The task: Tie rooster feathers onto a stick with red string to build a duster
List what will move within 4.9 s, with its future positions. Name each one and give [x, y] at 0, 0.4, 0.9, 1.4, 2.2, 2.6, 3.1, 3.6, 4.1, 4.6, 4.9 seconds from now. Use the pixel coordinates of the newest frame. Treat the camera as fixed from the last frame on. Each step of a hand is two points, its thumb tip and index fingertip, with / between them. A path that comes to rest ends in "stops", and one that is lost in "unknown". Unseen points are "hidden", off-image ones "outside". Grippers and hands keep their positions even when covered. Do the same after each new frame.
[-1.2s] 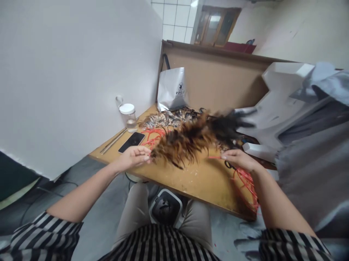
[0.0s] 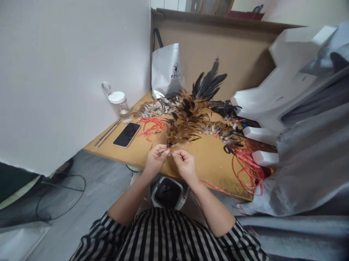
brown and black feather duster: [191, 115] [189, 119] [200, 111] [193, 105] [188, 110] [187, 109] [180, 111] [179, 112] [179, 111] [181, 113] [182, 112]
red binding string: [210, 185] [211, 187] [215, 191] hidden hidden [208, 176] [194, 161] stops
small tuft of brown feathers: hidden hidden hidden hidden hidden hidden [207, 126] [208, 128] [195, 127] [184, 132] [185, 131]
left hand: [170, 151]/[168, 149] [169, 152]/[169, 147] [172, 151]/[176, 145] [180, 150]/[177, 145] [180, 142]/[181, 142] [180, 137]/[179, 138] [176, 137]/[176, 137] [176, 136]/[176, 136] [176, 136]/[176, 136] [179, 136]/[179, 137] [179, 136]/[180, 137]
right hand: [173, 153]/[171, 157] [171, 152]/[170, 155] [176, 147]/[176, 150] [179, 147]/[178, 149] [178, 143]/[179, 145] [186, 142]/[186, 147] [203, 131]/[202, 131] [206, 132]/[206, 133] [193, 134]/[189, 133] [180, 139]/[180, 138] [182, 136]/[184, 138]

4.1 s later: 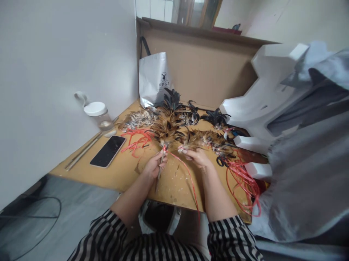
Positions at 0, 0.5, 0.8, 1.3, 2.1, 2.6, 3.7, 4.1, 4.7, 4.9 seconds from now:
brown and black feather duster: [167, 123] [169, 126] [170, 125] [172, 124] [174, 123] [172, 120] [192, 177] [184, 145] [182, 124] [180, 129]
red binding string: [189, 175] [189, 175] [189, 175] [189, 175] [189, 175] [189, 175] [167, 153] [182, 167] [211, 195] [207, 193]
small tuft of brown feathers: [185, 143] [173, 148] [174, 147] [173, 147] [171, 146] [169, 145] hidden hidden hidden hidden
left hand: [165, 152]/[165, 152] [168, 153]/[168, 153] [167, 152]/[169, 153] [166, 152]/[169, 153] [170, 155]/[171, 155] [167, 154]/[168, 151] [144, 179]/[153, 174] [118, 192]/[120, 188] [158, 178]/[158, 177] [158, 179]/[157, 179]
right hand: [183, 151]/[179, 149] [168, 157]/[168, 155] [171, 153]/[174, 155] [168, 154]/[167, 156] [169, 151]/[170, 150] [168, 152]/[170, 157] [169, 153]/[173, 153] unknown

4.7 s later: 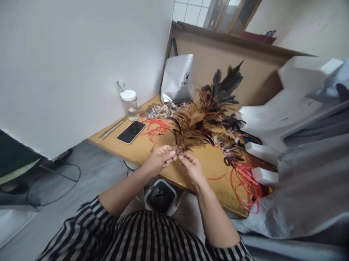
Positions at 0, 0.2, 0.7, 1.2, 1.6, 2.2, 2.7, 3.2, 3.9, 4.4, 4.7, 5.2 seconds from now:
brown and black feather duster: [202, 115] [199, 119] [192, 123] [191, 125] [190, 124] [190, 124] [200, 118] [208, 114] [202, 116] [202, 116] [200, 116] [214, 119]
red binding string: [215, 178] [212, 177] [206, 178] [208, 178] [208, 177] [209, 177] [210, 174] [211, 175] [211, 174] [208, 176] stops
left hand: [176, 152]/[175, 154] [174, 155]/[173, 156] [172, 155]/[170, 157] [172, 155]/[171, 159] [172, 155]/[170, 159] [172, 155]/[170, 159] [173, 159]/[172, 160] [177, 160]/[175, 162] [176, 159]/[174, 160] [173, 157]/[172, 153] [172, 157]/[172, 153] [173, 159]/[171, 156]
right hand: [178, 156]/[177, 160] [179, 156]/[180, 161] [176, 160]/[175, 164] [178, 159]/[175, 162] [178, 159]/[175, 161] [176, 160]/[174, 158] [176, 159]/[180, 160] [181, 159]/[181, 163] [181, 156]/[182, 162] [173, 160]/[169, 161] [175, 159]/[172, 157] [175, 156]/[175, 156]

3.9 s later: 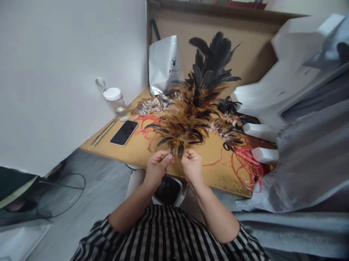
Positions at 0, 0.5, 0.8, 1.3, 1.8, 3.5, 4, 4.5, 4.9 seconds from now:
brown and black feather duster: [194, 105] [193, 105] [191, 106] [207, 106] [191, 110] [180, 94] [177, 96] [184, 94] [187, 94]
red binding string: [210, 165] [207, 166] [205, 166] [206, 166] [210, 163] [222, 155] stops
small tuft of brown feathers: hidden hidden hidden hidden hidden [202, 122] [201, 121] [183, 119] [182, 121]
left hand: [173, 155]/[171, 156] [169, 153]/[167, 149] [168, 153]/[168, 149] [170, 155]/[168, 152] [173, 152]/[175, 156] [175, 125]/[174, 129] [175, 125]/[173, 129] [178, 127]/[178, 130] [177, 126]/[179, 131]
right hand: [177, 151]/[180, 157] [169, 156]/[166, 158] [172, 155]/[169, 153] [171, 152]/[172, 152] [176, 153]/[176, 153] [202, 130]/[200, 130] [197, 127]/[197, 129] [185, 126]/[187, 127] [182, 127]/[184, 129]

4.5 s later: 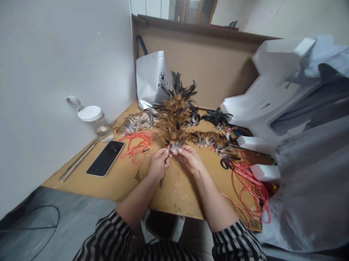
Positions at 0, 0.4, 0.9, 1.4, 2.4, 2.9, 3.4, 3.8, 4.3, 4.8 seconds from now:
brown and black feather duster: [174, 112] [178, 113] [179, 113] [177, 113] [213, 199] [182, 135] [200, 129] [188, 134] [188, 137] [202, 128]
red binding string: [229, 199] [229, 199] [229, 199] [229, 199] [168, 184] [191, 183] [229, 233] [220, 231] [216, 232] [220, 239]
left hand: [170, 150]/[170, 152] [169, 150]/[172, 154] [172, 151]/[173, 156] [171, 151]/[170, 156] [158, 202]/[175, 193] [123, 199]/[123, 195] [168, 190]/[166, 185] [167, 189]/[165, 188] [165, 183]/[167, 176] [168, 190]/[173, 177]
right hand: [178, 150]/[180, 150] [175, 151]/[177, 151] [174, 151]/[177, 151] [173, 154]/[174, 155] [167, 177]/[171, 172] [208, 188]/[207, 188] [170, 189]/[169, 192] [171, 191]/[168, 195] [168, 185]/[170, 188] [171, 183]/[173, 184]

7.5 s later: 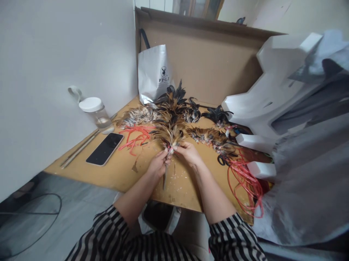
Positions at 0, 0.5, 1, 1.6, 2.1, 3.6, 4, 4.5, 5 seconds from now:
brown and black feather duster: [171, 120] [173, 119] [172, 119] [173, 116] [173, 116] [207, 148] [195, 118] [178, 130] [183, 131]
red binding string: hidden hidden hidden hidden hidden hidden [210, 191] [196, 189] [191, 175]
left hand: [170, 149]/[170, 150] [171, 150]/[172, 152] [169, 149]/[171, 153] [171, 150]/[172, 153] [169, 149]/[169, 153] [123, 193]/[127, 184] [157, 176]/[154, 171] [158, 179]/[156, 176] [161, 178]/[160, 173]
right hand: [173, 148]/[173, 147] [171, 149]/[172, 148] [169, 150]/[173, 150] [170, 150]/[174, 150] [170, 150]/[173, 156] [192, 182]/[194, 182] [162, 180]/[161, 172] [161, 185]/[162, 189] [162, 181]/[162, 181]

